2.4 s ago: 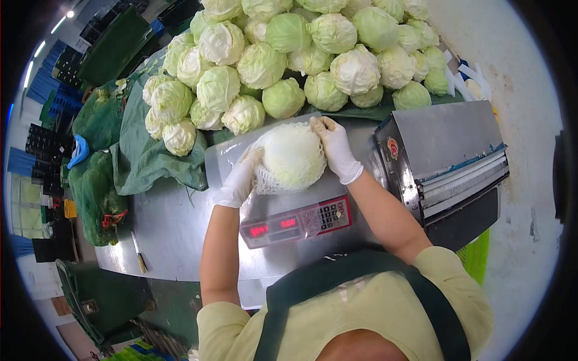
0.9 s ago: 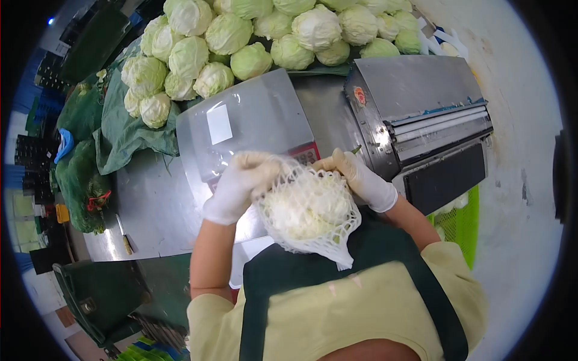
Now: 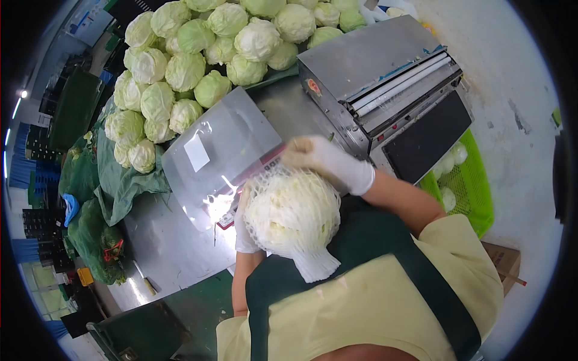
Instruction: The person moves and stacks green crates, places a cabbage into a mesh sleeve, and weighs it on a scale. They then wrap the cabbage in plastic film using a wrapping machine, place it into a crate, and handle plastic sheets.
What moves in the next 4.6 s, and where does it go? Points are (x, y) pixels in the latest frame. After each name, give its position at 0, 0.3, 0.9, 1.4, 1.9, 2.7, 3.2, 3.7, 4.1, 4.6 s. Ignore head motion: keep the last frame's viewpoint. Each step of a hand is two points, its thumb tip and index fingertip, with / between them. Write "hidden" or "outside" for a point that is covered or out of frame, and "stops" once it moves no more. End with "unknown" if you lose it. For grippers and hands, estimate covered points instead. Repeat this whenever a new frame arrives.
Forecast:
pale green cabbage: (292, 211) (305, 214) (311, 182) (313, 197) (295, 226) (285, 215) (287, 222) (322, 204) (406, 48) (400, 41)
white foam mesh sleeve: (294, 221) (305, 223) (307, 184) (316, 193) (288, 234) (285, 215) (286, 213) (323, 199) (408, 45) (400, 40)
left hand: (252, 185)/(267, 180) (246, 201)/(255, 200) (269, 223)/(276, 198) (306, 224)/(297, 202) (248, 194)/(279, 188) (276, 214)/(293, 198) (245, 186)/(254, 161) (281, 217)/(259, 162) (418, 61)/(384, 33) (404, 32)/(379, 23)
right hand: (284, 156)/(286, 161) (303, 167)/(294, 185) (313, 211)/(305, 175) (315, 206)/(300, 182) (292, 184)/(305, 190) (288, 157)/(289, 162) (302, 149)/(287, 157) (351, 163)/(321, 159) (422, 28)/(403, 27) (407, 23)/(395, 26)

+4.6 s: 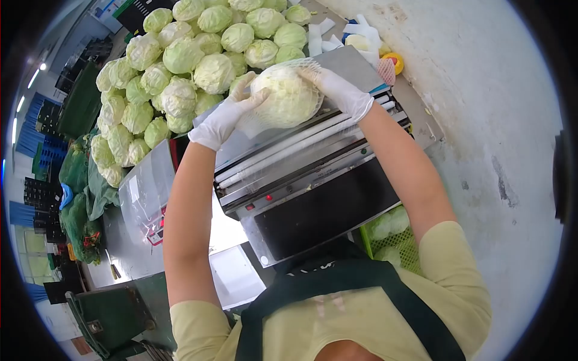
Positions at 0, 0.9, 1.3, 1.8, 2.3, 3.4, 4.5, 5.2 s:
pale green cabbage: (285, 96) (269, 92) (269, 92) (269, 92) (282, 101) (335, 244) (342, 254) (347, 255)
white foam mesh sleeve: (284, 96) (267, 93) (267, 93) (267, 93) (282, 101) (335, 244) (343, 254) (347, 255)
clear cling film: hidden (311, 150) (318, 162) (277, 101) (291, 112) (334, 213) (337, 218) (336, 212)
left hand: (265, 93)/(258, 78) (251, 171)/(230, 176) (240, 216)/(232, 219) (229, 77)/(237, 72) (283, 134)/(260, 88) (300, 274)/(300, 275) (324, 219)/(310, 212) (303, 228)/(304, 216)
right hand: (297, 69)/(290, 74) (369, 116)/(379, 110) (391, 134)/(391, 134) (265, 56)/(259, 58) (309, 108)/(293, 71) (394, 215)/(390, 223) (346, 214)/(334, 219) (340, 223)/(324, 226)

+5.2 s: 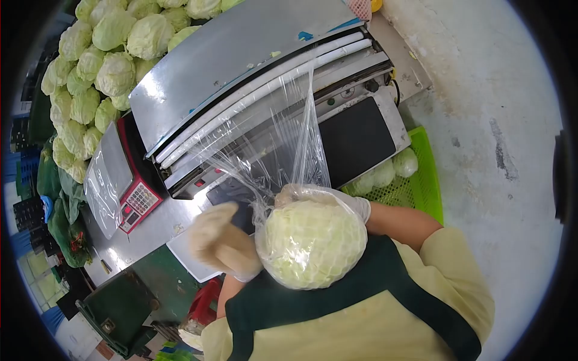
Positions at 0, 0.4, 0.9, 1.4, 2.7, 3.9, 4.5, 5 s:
pale green cabbage: (312, 242) (322, 241) (317, 234) (304, 229) (289, 202) (288, 205) (279, 212) (275, 215)
white foam mesh sleeve: (312, 242) (325, 244) (319, 236) (306, 229) (291, 201) (291, 203) (282, 210) (276, 215)
clear cling film: (294, 190) (300, 184) (298, 179) (312, 202) (298, 190) (297, 190) (284, 200) (280, 217)
left hand: (241, 226)/(245, 205) (293, 262)/(320, 225) (291, 246)/(310, 219) (273, 216)/(283, 178) (231, 159)/(262, 156) (223, 165)/(253, 163) (217, 174)/(245, 173) (228, 182)/(245, 175)
right hand: (299, 204)/(278, 208) (338, 164)/(324, 154) (326, 133)/(313, 142) (327, 126)/(322, 137) (320, 127)/(320, 131) (316, 121)/(327, 125) (299, 139)/(311, 143) (258, 184)/(240, 171)

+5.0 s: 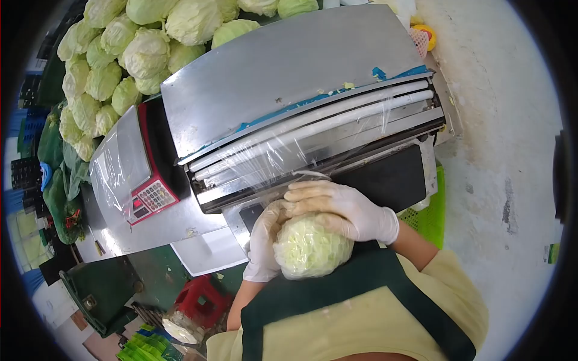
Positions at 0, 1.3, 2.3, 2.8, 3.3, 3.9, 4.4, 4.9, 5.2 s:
pale green cabbage: (312, 245) (283, 348) (410, 313) (404, 225) (412, 232) stops
white foam mesh sleeve: (312, 245) outside (419, 317) (407, 229) (410, 236) stops
clear cling film: (312, 245) outside (419, 317) (407, 229) (410, 236) stops
clear plastic sheet with white label: (117, 170) (117, 170) (117, 170) (117, 170) (117, 170) (169, 234) (254, 257) (287, 202) (289, 190)
white foam board: hidden hidden hidden hidden hidden hidden hidden (245, 175) (233, 161)
left hand: (273, 209)/(290, 203) (255, 360)/(271, 339) (416, 326)/(427, 285) (344, 289)/(346, 275) (165, 268)/(166, 253) (162, 291)/(168, 292) (266, 313)/(270, 308) (247, 227)/(247, 227) (246, 181)/(249, 174)
right hand: (318, 225)/(300, 209) (293, 318)/(267, 314) (421, 291)/(408, 283) (414, 230)/(406, 225) (456, 224)/(455, 213) (148, 252)/(150, 243) (274, 273)/(268, 271) (303, 222)/(300, 218) (300, 207)/(298, 203)

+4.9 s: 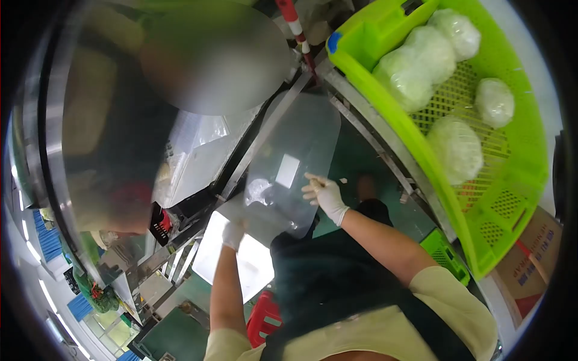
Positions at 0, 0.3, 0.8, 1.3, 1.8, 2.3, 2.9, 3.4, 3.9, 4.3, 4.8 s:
clear plastic sheet with white label: (291, 167) (294, 151) (293, 150) (280, 148) (266, 129) (254, 119) hidden hidden hidden hidden hidden
white foam board: (208, 158) (197, 152) (221, 127) (230, 118) (226, 115) (231, 107) (231, 110) (232, 116) hidden hidden hidden
left hand: (246, 226)/(248, 225) (232, 169)/(233, 158) (272, 129)/(274, 126) (272, 78)/(268, 70) (269, 77)/(264, 72) (267, 75)/(263, 71) (269, 81)/(267, 77) (301, 151)/(304, 133) unknown
right hand: (312, 180)/(305, 177) (307, 162)/(303, 159) (302, 162)/(298, 159) (296, 157)/(291, 154) (268, 140)/(263, 137) (247, 127)/(246, 129) (249, 131)/(247, 133) (278, 171)/(276, 168) unknown

